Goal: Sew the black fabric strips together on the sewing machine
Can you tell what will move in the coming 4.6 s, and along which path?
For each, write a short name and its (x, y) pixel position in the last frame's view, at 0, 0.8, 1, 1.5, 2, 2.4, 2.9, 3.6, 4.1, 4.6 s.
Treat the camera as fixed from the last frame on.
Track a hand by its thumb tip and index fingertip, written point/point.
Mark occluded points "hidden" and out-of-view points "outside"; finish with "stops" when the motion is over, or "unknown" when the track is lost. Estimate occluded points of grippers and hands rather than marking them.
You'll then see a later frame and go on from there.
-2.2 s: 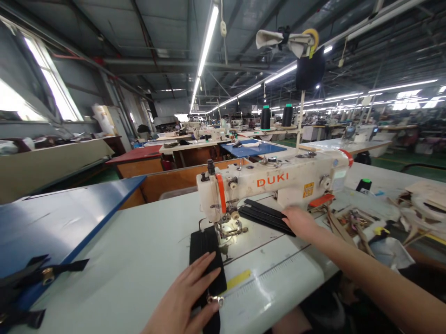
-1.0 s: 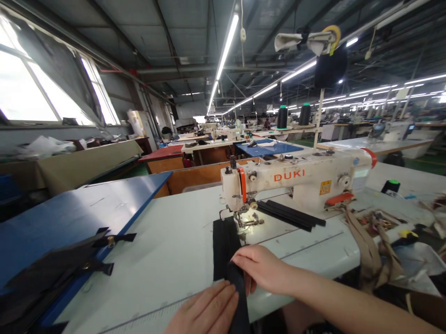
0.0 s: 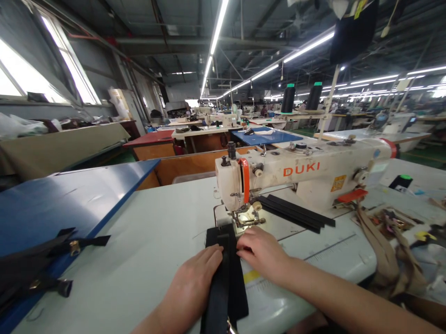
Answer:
narrow black fabric strip: (220, 288) (220, 292) (218, 289) (219, 281) (229, 282) (231, 274) (232, 269) stops
left hand: (216, 266)/(228, 256) (215, 270)/(229, 255) (211, 271)/(228, 249) (210, 272)/(229, 248) (216, 264)/(234, 249) (216, 260)/(234, 245) (215, 259)/(236, 245) (216, 258)/(234, 246) (217, 257)/(236, 244) (219, 256)/(236, 243)

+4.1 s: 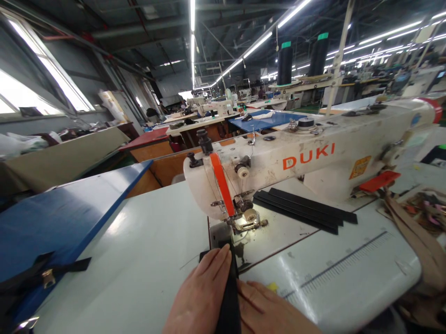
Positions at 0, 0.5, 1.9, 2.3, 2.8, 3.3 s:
black fabric panel with zipper: (226, 298) (225, 299) outside (224, 326) (235, 296) (236, 304)
narrow black fabric strip: (231, 295) (231, 297) outside (234, 322) (246, 295) (247, 305)
left hand: (210, 277)/(234, 256) (212, 277)/(233, 257) (216, 274)/(234, 255) (221, 268)/(235, 252) (228, 247)/(238, 243) (231, 255)/(239, 244)
right hand: (230, 323)/(216, 302) (229, 322)/(218, 295) (236, 291)/(231, 287) (235, 284)/(233, 282) (239, 261)/(239, 261) (243, 260)/(239, 260)

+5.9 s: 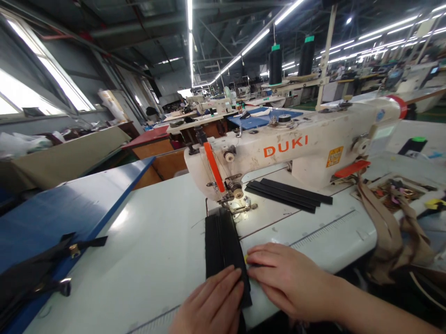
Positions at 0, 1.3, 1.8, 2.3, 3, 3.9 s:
black fabric panel with zipper: (222, 255) (223, 265) (222, 257) (223, 258) (225, 268) (225, 268)
narrow black fabric strip: (233, 254) (228, 265) (227, 258) (228, 258) (230, 268) (234, 267)
left hand: (229, 304)/(246, 286) (214, 261)/(230, 234) (212, 255)/(230, 230) (213, 257)/(230, 231) (212, 259)/(231, 235) (225, 232)/(232, 221)
right hand: (261, 284)/(246, 280) (223, 302)/(225, 285) (222, 291)/(222, 274) (220, 290)/(225, 279) (236, 275)/(232, 266) (234, 246)/(232, 245)

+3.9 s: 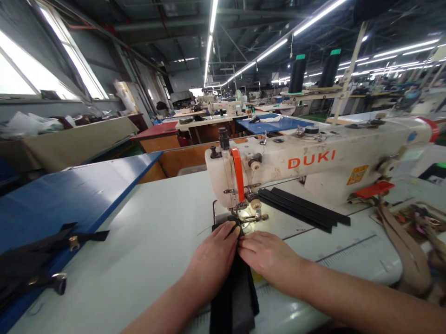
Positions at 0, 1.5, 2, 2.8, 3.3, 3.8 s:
black fabric panel with zipper: (231, 282) hidden hidden (229, 275) (229, 268) (227, 236)
narrow black fabric strip: (242, 282) hidden hidden (242, 273) (242, 266) (238, 235)
right hand: (242, 258)/(240, 257) (271, 295)/(258, 294) (272, 297)/(258, 295) (273, 327)/(260, 330) (268, 322)/(257, 316) (252, 259)/(254, 263)

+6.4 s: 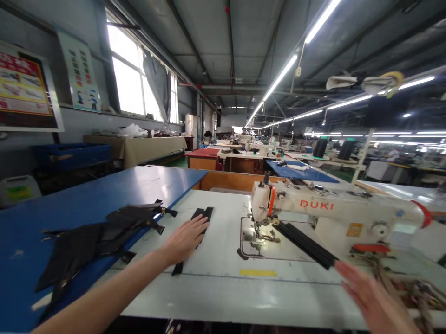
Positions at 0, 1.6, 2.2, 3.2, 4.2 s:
right hand: (369, 277)/(347, 264) (302, 247)/(300, 258) (302, 243)/(312, 269) (291, 247)/(300, 272) (284, 245)/(295, 268)

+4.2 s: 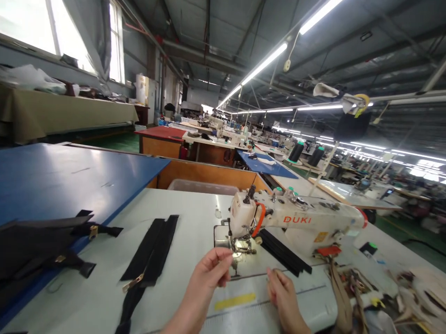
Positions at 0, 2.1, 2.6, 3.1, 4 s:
left hand: (235, 254)/(232, 257) (260, 241)/(254, 249) (250, 235)/(247, 246) (247, 244)/(248, 252) (233, 237)/(232, 236)

